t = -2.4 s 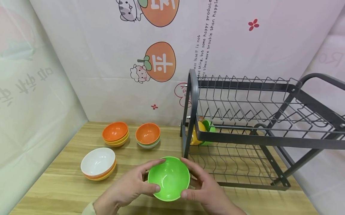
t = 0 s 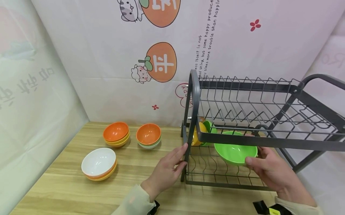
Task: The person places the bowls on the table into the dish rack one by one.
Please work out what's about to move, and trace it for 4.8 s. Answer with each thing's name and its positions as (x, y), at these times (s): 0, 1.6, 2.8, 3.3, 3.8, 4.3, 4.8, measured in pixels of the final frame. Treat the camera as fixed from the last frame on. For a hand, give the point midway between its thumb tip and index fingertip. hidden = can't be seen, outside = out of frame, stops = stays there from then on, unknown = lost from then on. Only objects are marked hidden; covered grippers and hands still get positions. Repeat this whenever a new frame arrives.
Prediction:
green plastic bowl: (236, 149) (217, 131) stops
right hand: (247, 146) (218, 133) (217, 132) (217, 131) (224, 129) (228, 128) (209, 139)

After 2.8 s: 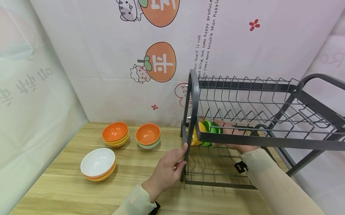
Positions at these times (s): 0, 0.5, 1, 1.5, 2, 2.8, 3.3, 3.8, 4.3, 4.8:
left hand: (190, 153) (190, 153) (190, 153) (190, 153) (190, 153) (183, 153) (178, 151) (168, 159) (101, 152) (91, 155)
right hand: (216, 132) (217, 131) (224, 129) (227, 128) (209, 139) (188, 145) (192, 142) stops

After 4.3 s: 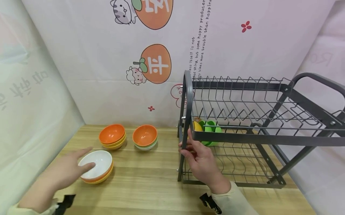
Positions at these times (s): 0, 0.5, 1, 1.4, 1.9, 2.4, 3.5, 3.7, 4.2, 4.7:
white plastic bowl: (96, 164) (96, 164) (96, 165) (95, 165) (95, 166) (94, 165) (100, 157) (105, 158) (123, 162) (139, 166)
left hand: (98, 154) (88, 158) (94, 164) (90, 164) (90, 164) (89, 161) (97, 154) (102, 155) (122, 158) (137, 162)

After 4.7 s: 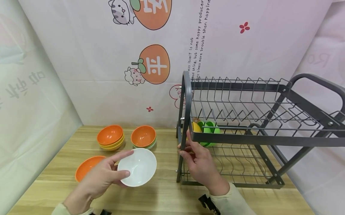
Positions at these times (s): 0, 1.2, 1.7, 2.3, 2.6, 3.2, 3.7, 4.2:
white plastic bowl: (137, 167) (156, 175) (164, 177) (177, 178) (191, 181) (224, 163) (236, 153) (231, 145)
left hand: (135, 163) (154, 168) (162, 170) (172, 173) (178, 161) (185, 155) stops
right hand: (187, 143) (181, 171) (179, 171) (191, 170) (204, 170) (236, 156) (243, 145) (234, 136)

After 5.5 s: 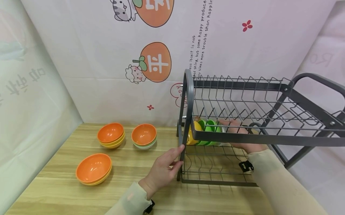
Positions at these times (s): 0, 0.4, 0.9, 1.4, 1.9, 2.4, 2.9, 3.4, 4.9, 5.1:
left hand: (187, 155) (187, 155) (187, 155) (187, 155) (187, 155) (187, 155) (187, 154) (174, 148) (111, 133) (90, 134)

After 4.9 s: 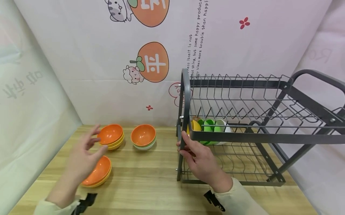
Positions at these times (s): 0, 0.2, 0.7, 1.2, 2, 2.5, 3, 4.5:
orange plastic bowl: (99, 171) (99, 171) (99, 171) (96, 170) (96, 170) (96, 170) (94, 167) (136, 176)
left hand: (109, 134) (88, 136) (90, 162) (93, 169) (91, 168) (91, 167) (91, 164) (134, 172)

